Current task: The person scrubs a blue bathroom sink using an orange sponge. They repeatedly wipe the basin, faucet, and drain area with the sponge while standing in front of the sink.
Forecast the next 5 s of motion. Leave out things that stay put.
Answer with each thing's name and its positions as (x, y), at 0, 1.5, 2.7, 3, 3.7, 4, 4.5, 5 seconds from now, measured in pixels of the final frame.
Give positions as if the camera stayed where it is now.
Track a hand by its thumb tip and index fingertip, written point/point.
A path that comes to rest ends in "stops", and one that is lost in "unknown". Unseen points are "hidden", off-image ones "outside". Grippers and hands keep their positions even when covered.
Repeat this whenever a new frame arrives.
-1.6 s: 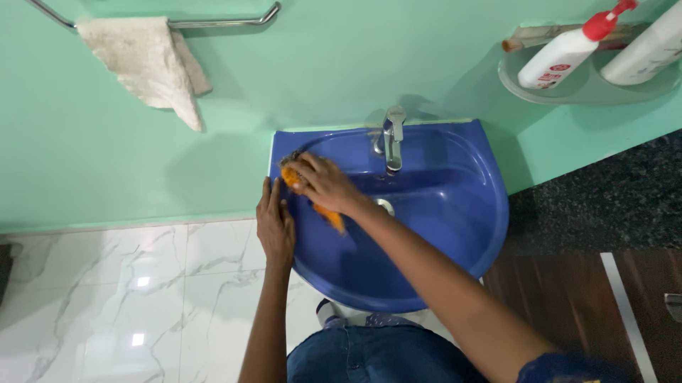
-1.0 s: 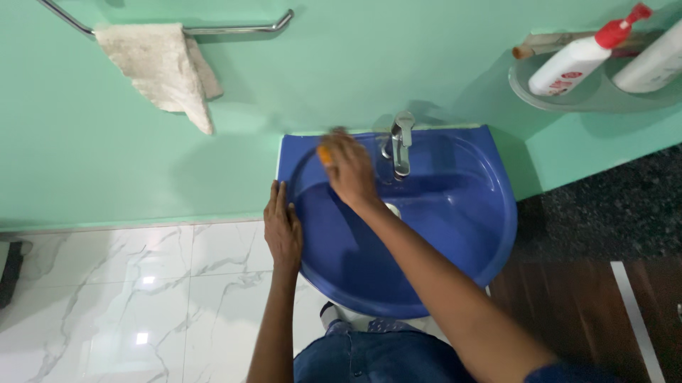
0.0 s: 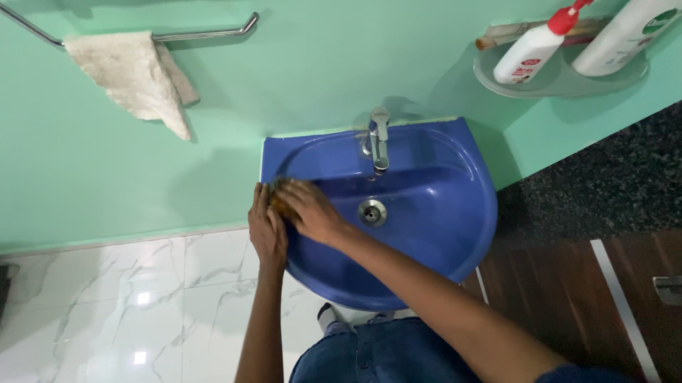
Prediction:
orange sponge with steel wool: (281, 198) (337, 244) (337, 267) (404, 258) (328, 288) (394, 295) (408, 277) (463, 242)
right hand: (293, 214)/(282, 190) (349, 256)/(345, 243) (340, 271)/(342, 271) (390, 267)/(395, 265) (344, 312)/(333, 287) (400, 319)/(383, 296) (410, 289)/(399, 262) (459, 257)/(468, 232)

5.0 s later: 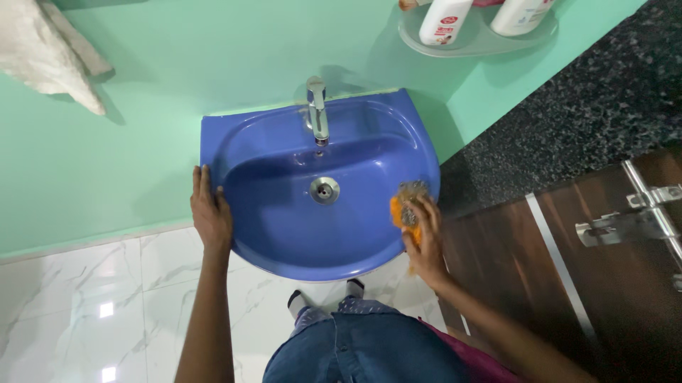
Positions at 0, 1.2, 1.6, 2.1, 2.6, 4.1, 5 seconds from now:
orange sponge with steel wool: (409, 206) (437, 171) (362, 112) (365, 119) (430, 142) (376, 127) (371, 132)
right hand: (407, 222)/(413, 197) (428, 182)/(442, 156) (364, 134)/(370, 105) (362, 133)/(370, 109) (422, 151)/(433, 125) (369, 144)/(375, 119) (366, 151)/(371, 123)

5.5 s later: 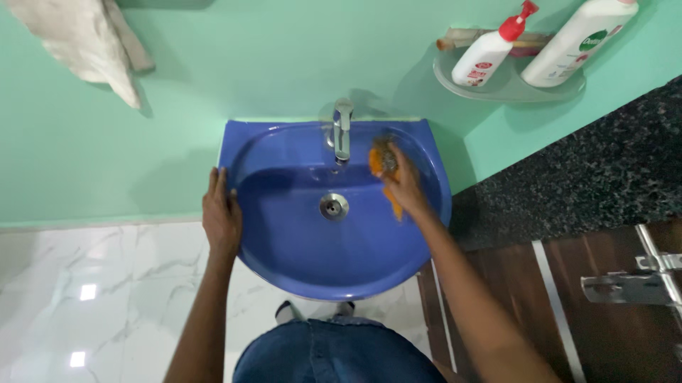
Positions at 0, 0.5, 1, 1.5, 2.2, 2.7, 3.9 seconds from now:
orange sponge with steel wool: (383, 161) (358, 154) (353, 153) (347, 165) (403, 153) (379, 144) (379, 143)
right hand: (380, 173)/(391, 144) (357, 168)/(368, 135) (350, 168)/(358, 135) (349, 171)/(353, 143) (391, 157)/(405, 142) (372, 160)/(386, 130) (375, 159)/(387, 137)

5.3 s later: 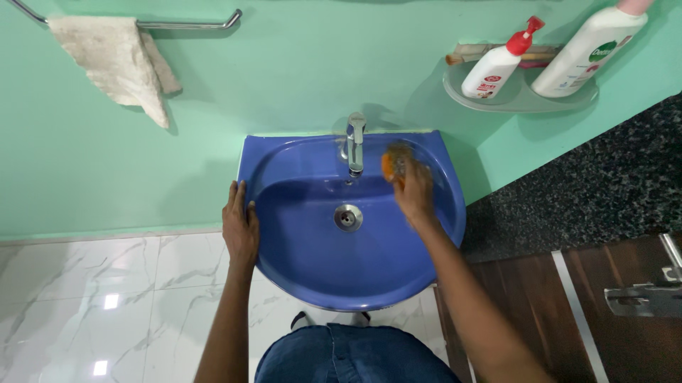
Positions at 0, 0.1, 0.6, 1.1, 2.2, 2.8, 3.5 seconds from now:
orange sponge with steel wool: (396, 163) (397, 162) (387, 162) (399, 162) (400, 166) (271, 182) (269, 162)
right hand: (397, 175)/(411, 154) (397, 175)/(410, 153) (388, 177)/(398, 157) (396, 180)/(409, 156) (397, 182)/(406, 156) (283, 196)/(278, 167) (280, 177)/(278, 151)

